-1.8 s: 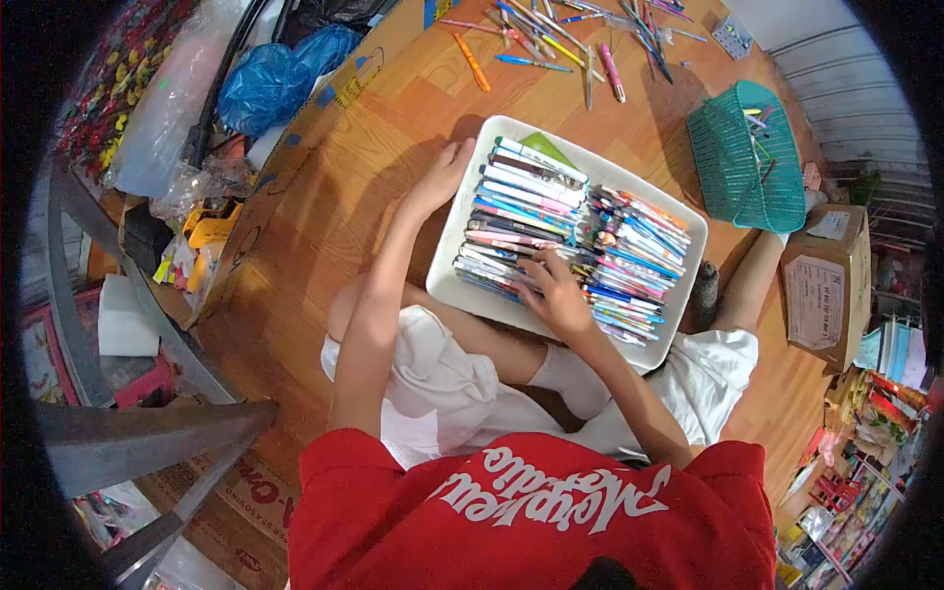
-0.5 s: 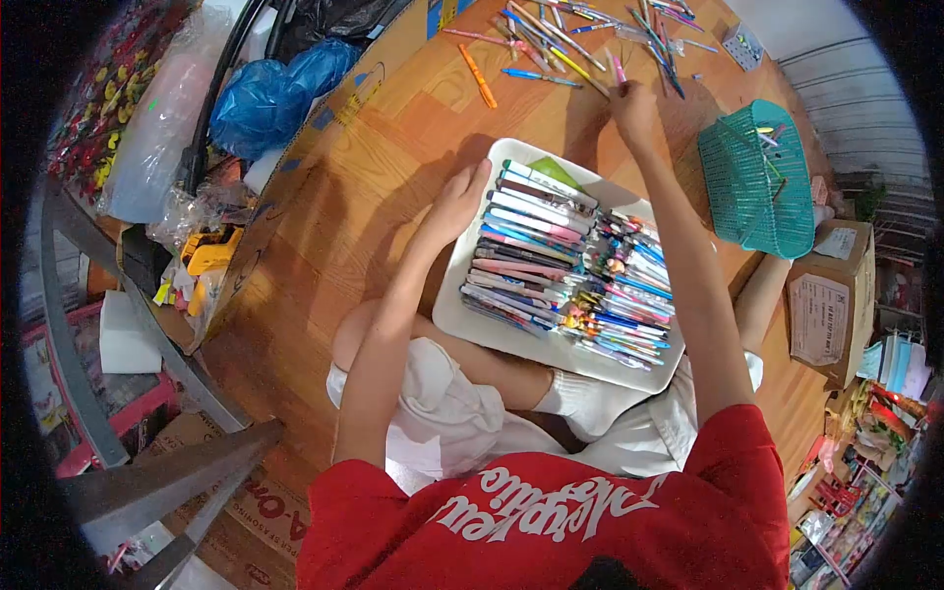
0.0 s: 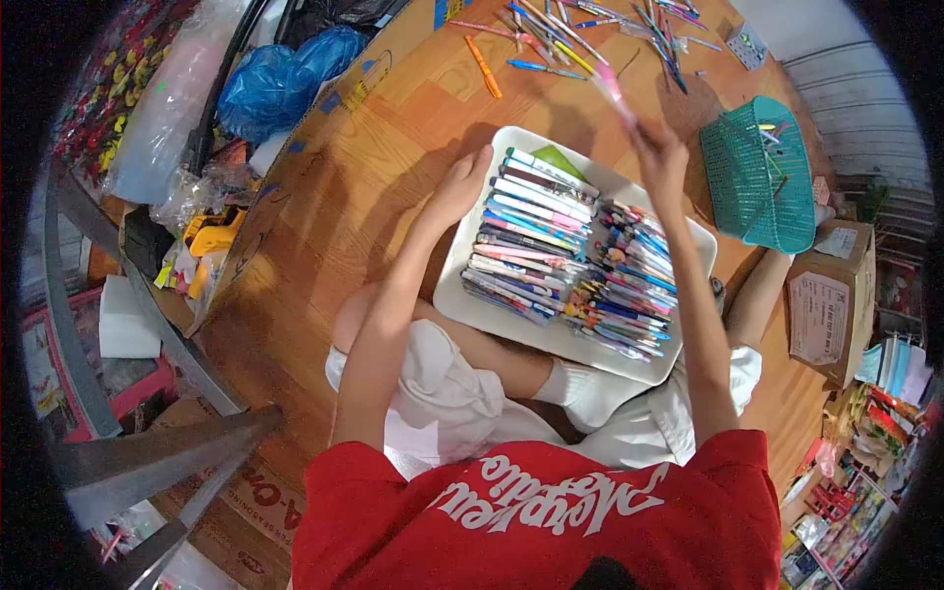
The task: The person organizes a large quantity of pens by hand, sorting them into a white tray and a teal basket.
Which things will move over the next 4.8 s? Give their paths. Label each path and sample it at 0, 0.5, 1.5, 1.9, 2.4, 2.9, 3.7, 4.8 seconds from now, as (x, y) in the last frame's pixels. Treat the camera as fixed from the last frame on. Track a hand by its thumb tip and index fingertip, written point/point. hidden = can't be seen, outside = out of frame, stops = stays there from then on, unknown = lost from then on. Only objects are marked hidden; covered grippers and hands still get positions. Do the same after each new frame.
pink pen: (615, 97) (505, 267) stops
blue pen: (543, 68) (543, 68) (538, 66) (483, 55) (472, 77) (574, 122) (574, 233) (518, 222)
orange pen: (482, 66) (482, 66) (482, 66) (482, 66) (468, 53) (510, 97) (513, 251) (513, 251)
left hand: (488, 147)/(496, 161) (478, 143)/(483, 154) (477, 145)/(483, 157) (462, 131)/(471, 144) (453, 127)/(459, 130) (436, 123)/(446, 123) (436, 125)/(445, 126) (474, 139)/(477, 138)
right hand: (633, 133)/(632, 127) (535, 283)/(535, 265) (557, 78)/(552, 64) (486, 72)/(500, 65) (466, 88)/(481, 82) (555, 139)/(566, 144) (581, 257)/(581, 232) (588, 79)/(596, 77)

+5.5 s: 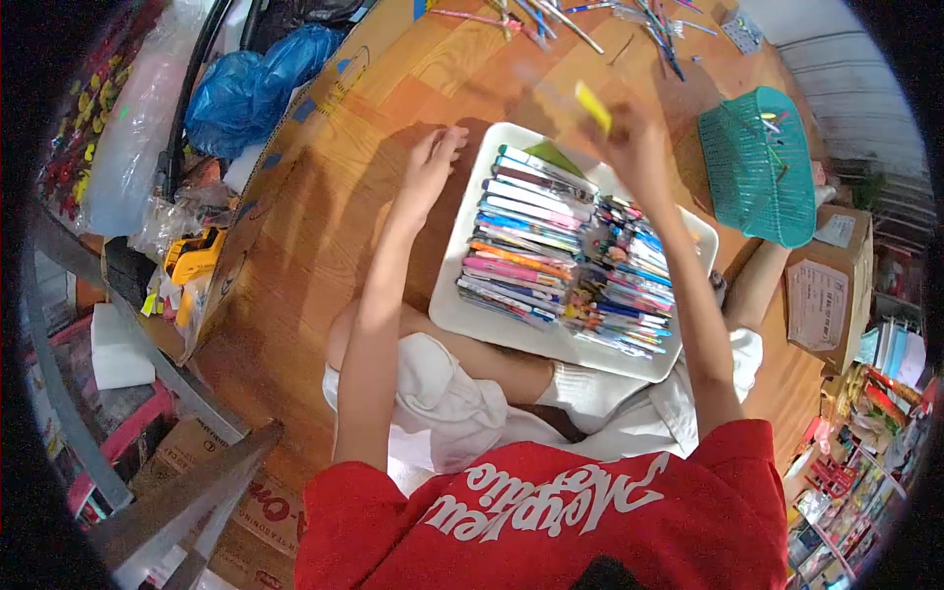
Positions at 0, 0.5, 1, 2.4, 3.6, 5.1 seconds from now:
yellow and white pen: (593, 106) (540, 267) (515, 235) stops
bunch of light pink pens: (476, 18) (476, 18) (476, 18) (484, 17) (514, 286) (518, 309)
left hand: (454, 129)/(465, 133) (480, 145)/(467, 134) (473, 139)/(461, 131) (472, 136)/(469, 131) (489, 239)/(442, 155) unknown
right hand: (586, 129)/(604, 127) (561, 279)/(556, 259) (551, 259)/(545, 236) (504, 44)/(510, 31) (542, 300)/(539, 278) (547, 308)/(550, 295)

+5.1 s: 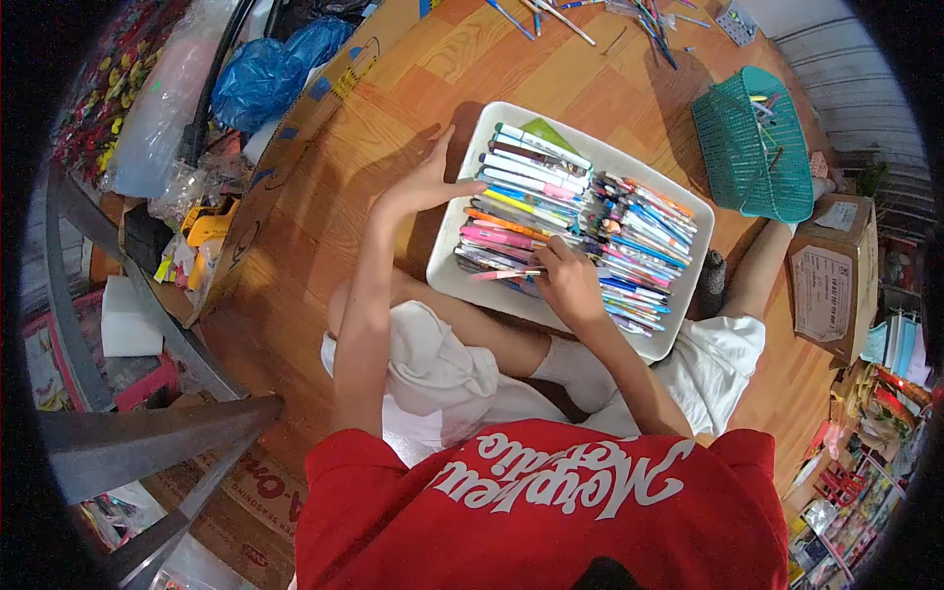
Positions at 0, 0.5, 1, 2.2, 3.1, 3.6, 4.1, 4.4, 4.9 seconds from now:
bunch of light pink pens: (512, 273) (551, 260) (545, 244) (509, 232) (500, 244) (500, 244) (500, 244) (500, 244) hidden
right hand: (541, 275)/(544, 261) (543, 255)/(542, 256) (522, 256)/(507, 248) (549, 256)/(540, 232) (541, 255)/(541, 222) (510, 276)/(503, 255) (529, 280)/(537, 257) (518, 277)/(526, 246) (492, 250)/(532, 197)

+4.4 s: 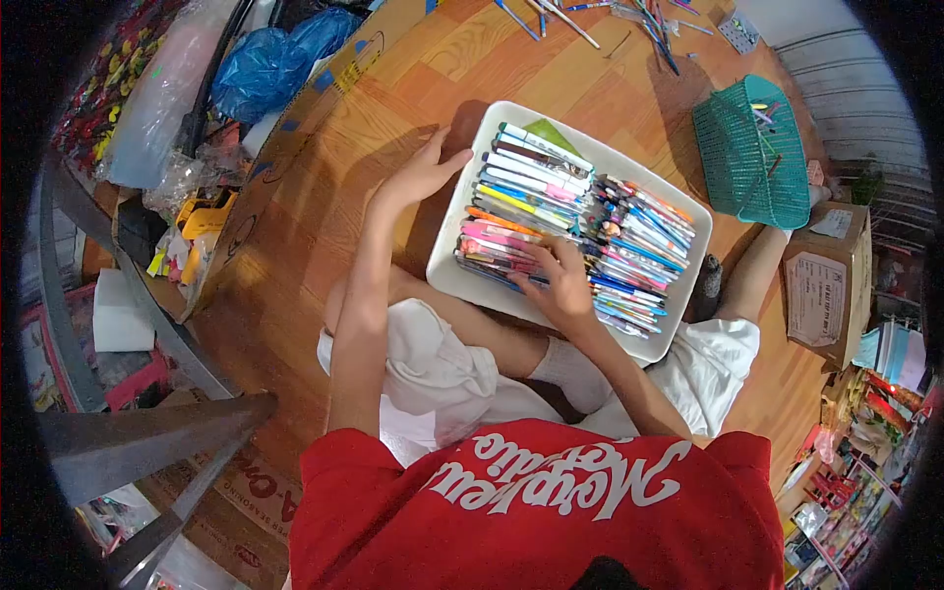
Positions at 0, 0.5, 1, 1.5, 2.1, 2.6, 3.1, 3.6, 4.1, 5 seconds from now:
bunch of white and blue pens: (565, 21) (565, 21) (554, 11) outside outside (537, 16) (547, 298) (521, 297) (492, 283) (494, 280)
left hand: (474, 153)/(447, 127) (477, 139)/(450, 113) (570, 222)/(564, 157) (459, 96)/(436, 60) (424, 87)/(415, 68) (421, 83)/(419, 73) (382, 95)/(394, 90) stops
right hand: (519, 278)/(528, 246) (494, 250)/(535, 198) (575, 30)/(583, 17) (528, 4)/(537, 2) (510, 2)/(526, 4) (530, 31)/(542, 27) (574, 305)/(565, 286) (532, 311)/(541, 289) (525, 298)/(511, 274) (528, 301)/(521, 283)

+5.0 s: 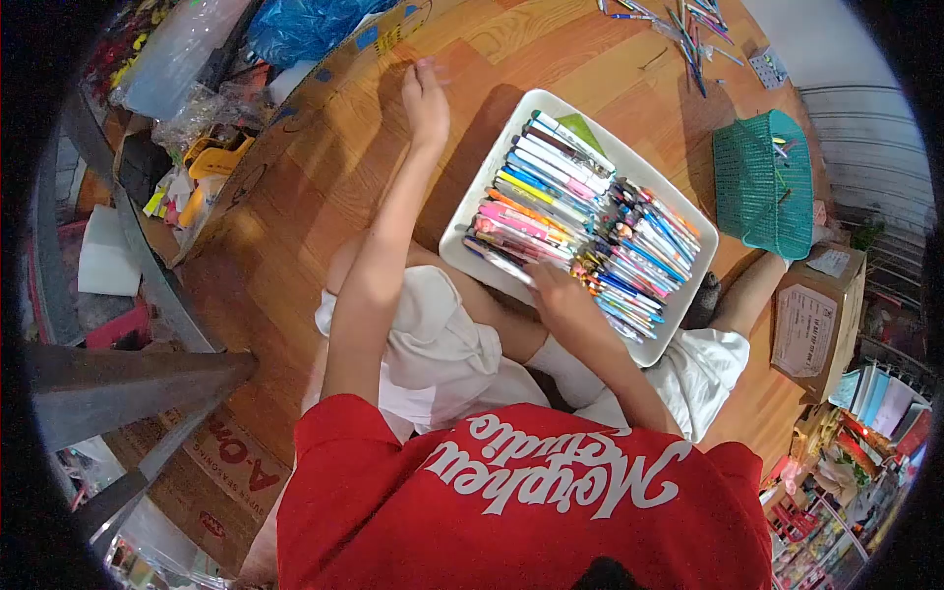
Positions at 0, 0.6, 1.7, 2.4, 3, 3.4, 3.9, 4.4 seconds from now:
bunch of blue and clear pens: (693, 66) (693, 66) (685, 63) (609, 313) (673, 352) (674, 370) (670, 375) (622, 371)
left hand: (420, 61)/(435, 60) (424, 60)/(438, 59) (519, 93)/(511, 107) (610, 273)/(612, 261) (670, 380)/(669, 327) (686, 376)/(693, 353) (699, 399)/(701, 381) (622, 364)/(624, 348)
right hand: (539, 288)/(535, 269) (516, 277)/(517, 258) (670, 82)/(677, 78) (611, 334)/(602, 348) (675, 390)/(659, 368) (671, 403)/(651, 387) (677, 347)/(643, 345) (635, 392)/(619, 388)

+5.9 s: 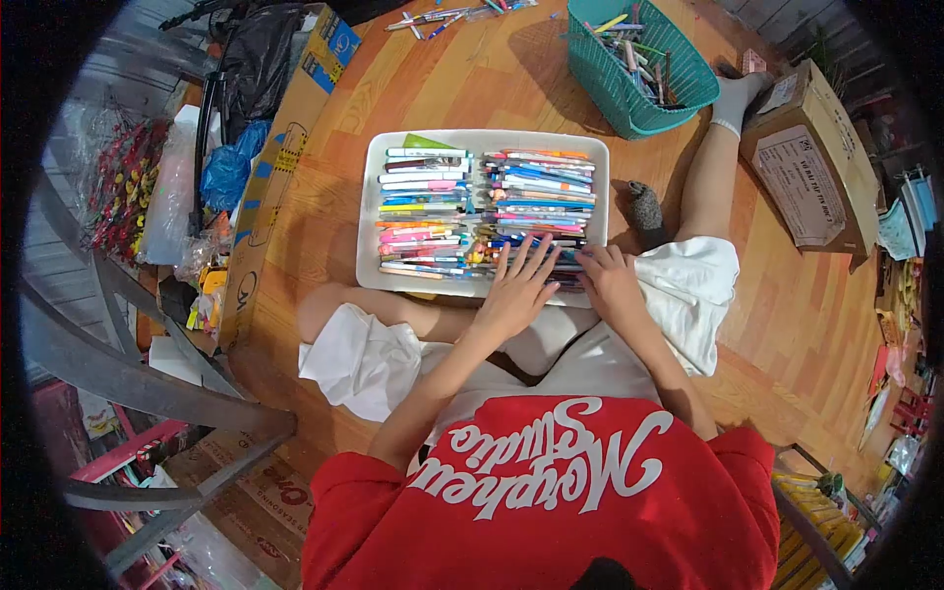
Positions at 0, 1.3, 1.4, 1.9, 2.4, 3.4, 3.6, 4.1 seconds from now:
left hand: (553, 285)/(556, 250) (543, 202)/(523, 160) (552, 188)/(540, 146) (571, 191)/(558, 147) (579, 200)/(565, 153) (328, 392)/(286, 304) (322, 380)/(279, 293) (387, 292)/(348, 216)
right hand: (587, 279)/(580, 260) (613, 228)/(612, 199) (613, 229)/(612, 202) (616, 227)/(617, 202) (616, 222)/(620, 201) (605, 229)/(611, 206) (594, 226)/(606, 201) (626, 159)/(650, 124)

